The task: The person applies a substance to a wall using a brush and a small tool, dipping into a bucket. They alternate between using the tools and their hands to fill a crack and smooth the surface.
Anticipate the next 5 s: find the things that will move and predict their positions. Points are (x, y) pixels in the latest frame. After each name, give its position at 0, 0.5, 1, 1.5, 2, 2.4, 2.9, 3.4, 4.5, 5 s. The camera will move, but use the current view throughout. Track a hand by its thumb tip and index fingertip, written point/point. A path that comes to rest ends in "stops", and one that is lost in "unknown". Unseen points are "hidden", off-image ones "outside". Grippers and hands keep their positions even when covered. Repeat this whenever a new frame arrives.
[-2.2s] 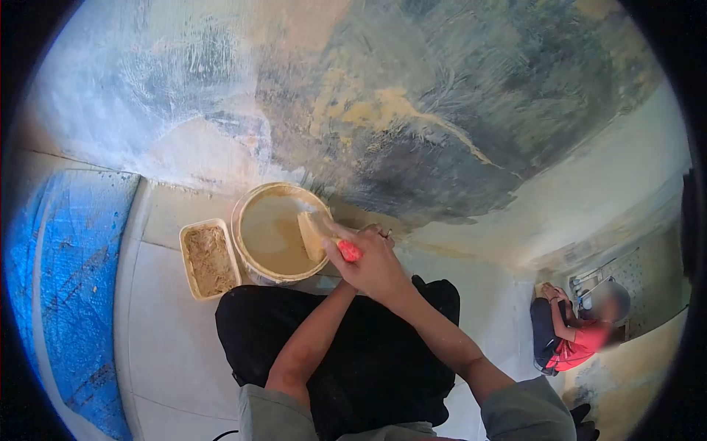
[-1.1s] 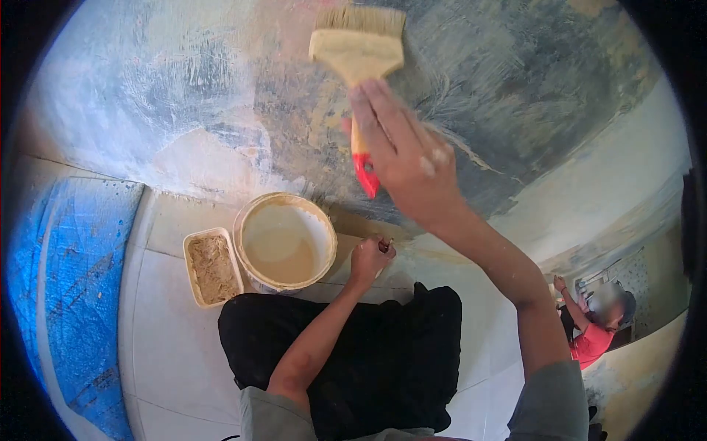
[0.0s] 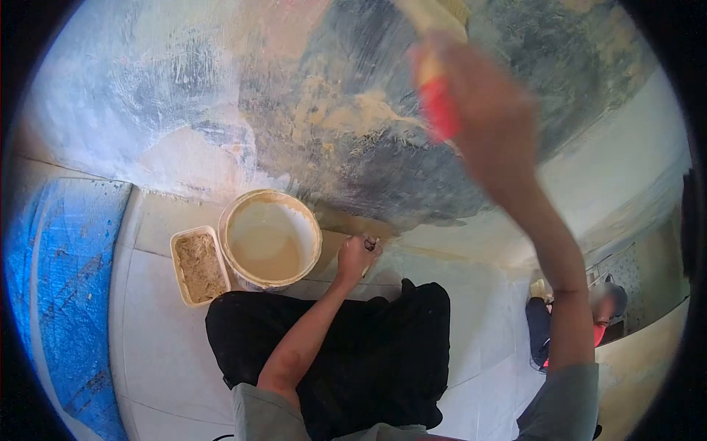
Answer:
wide paintbrush with red-tipped handle: (433, 44) (366, 151) (475, 47) (345, 190) outside (293, 160) outside (335, 209) (363, 170) (363, 155)
small flat scraper: (369, 249) (369, 251) (369, 249) (366, 248) (363, 247) (362, 263) (362, 245) (361, 265) (363, 251) (359, 263)
left hand: (379, 246)/(371, 244) (379, 246)/(372, 244) (378, 245)/(371, 245) (366, 231)/(357, 224) (375, 240)/(365, 242) (375, 237)/(365, 236) (374, 240)/(366, 242) (374, 238)/(366, 232) stops
right hand: (432, 72)/(446, 55) (383, 188)/(378, 176) (478, 80)/(468, 52) (353, 219)/(340, 207) outside (289, 199)/(284, 185) outside (347, 228)/(341, 218) (351, 206)/(352, 196) (354, 191)/(359, 184)

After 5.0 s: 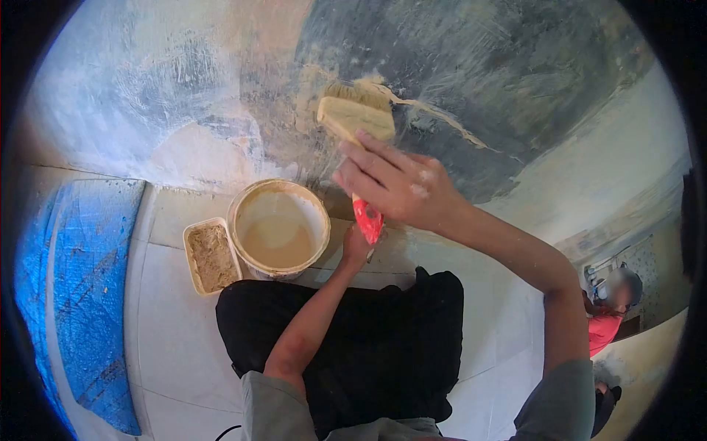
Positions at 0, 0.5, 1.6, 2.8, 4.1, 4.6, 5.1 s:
wide paintbrush with red-tipped handle: (358, 138) (417, 145) (349, 131) (429, 121) (426, 43) (361, 183) (373, 217)
small flat scraper: (371, 251) (375, 237) hidden (371, 236) (384, 259) stops
left hand: (383, 229)/(376, 223) (383, 234)/(376, 230) (379, 231)/(372, 226) (379, 231)/(372, 226) (387, 265)/(380, 259) (385, 273)/(380, 264) (388, 264)/(385, 255)
right hand: (351, 175)/(355, 167) (420, 176)/(409, 160) (339, 164)/(342, 155) (408, 157)/(409, 153) (389, 74)/(402, 66) (353, 213)/(353, 206) (378, 239)/(369, 235)

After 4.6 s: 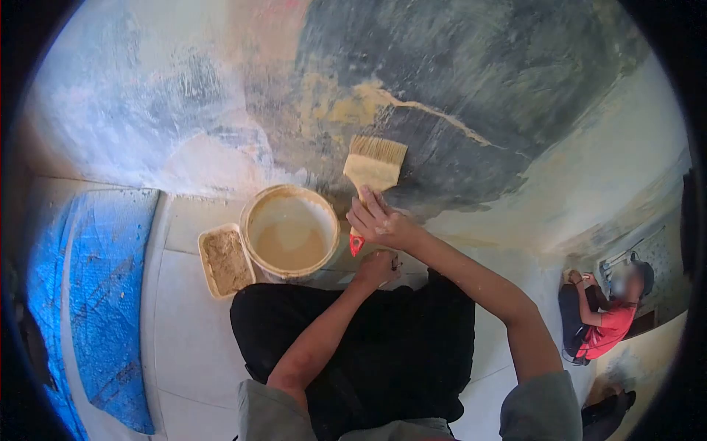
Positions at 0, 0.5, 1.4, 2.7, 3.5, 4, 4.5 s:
wide paintbrush with red-tipped handle: (368, 185) (385, 217) (404, 203) (345, 180) (295, 152) (493, 23) (401, 175)
right hand: (361, 215)/(361, 209) (386, 240)/(377, 236) (398, 220)/(399, 219) (328, 211)/(336, 205) (292, 191)/(295, 186) (476, 46)/(484, 42) (391, 205)/(395, 205)

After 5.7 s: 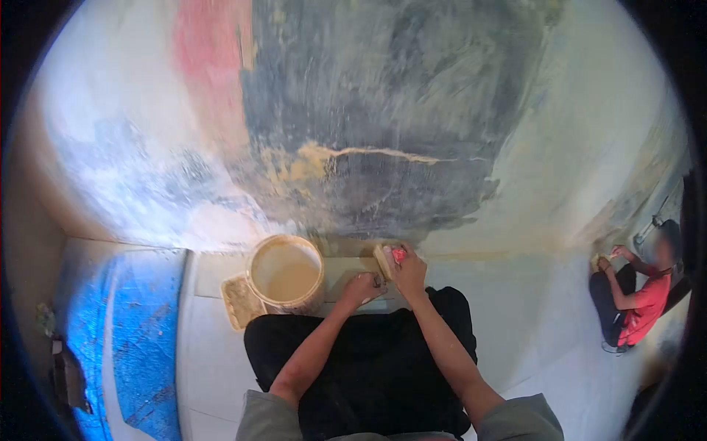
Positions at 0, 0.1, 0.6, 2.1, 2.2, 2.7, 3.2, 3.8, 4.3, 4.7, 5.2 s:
wide paintbrush with red-tipped handle: (389, 260) (394, 266) (380, 248) (309, 275) stops
small flat scraper: (377, 282) (365, 275) (365, 283) (364, 282) (363, 282) (365, 278) (364, 276) (321, 160) (334, 160) (332, 145) (321, 135)
left hand: (382, 289)/(375, 284) (378, 280)/(368, 277) (369, 287)/(361, 283) (359, 267)/(359, 268) (360, 268)/(358, 267) (361, 267)/(355, 264) (358, 263)/(353, 261) (340, 260)/(346, 257) (342, 258)/(351, 258) stops
right hand: (387, 250)/(395, 250) (392, 248)/(401, 252) (401, 237)/(391, 239) (361, 277)/(362, 275) (361, 279)/(362, 276) (363, 277)/(361, 270) (361, 271)/(360, 268) (326, 189)/(313, 165) (343, 198)/(324, 172) (348, 184)/(322, 162) (332, 182)/(313, 149)

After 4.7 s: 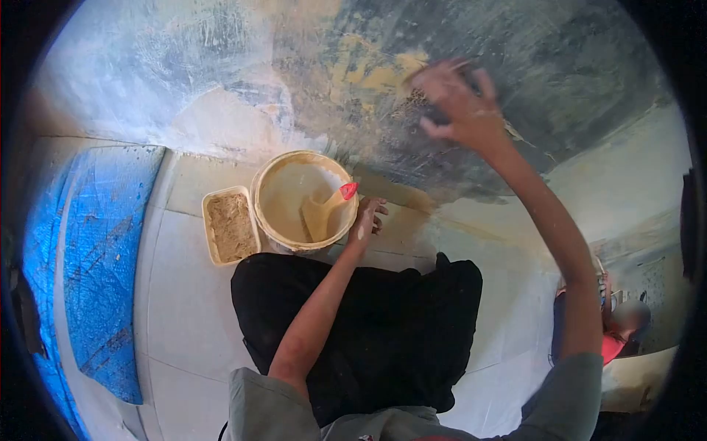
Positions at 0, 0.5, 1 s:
small flat scraper: (437, 69) (444, 54) (468, 46)
right hand: (429, 121)/(421, 84) (424, 112)/(429, 64) (426, 96)/(451, 50)

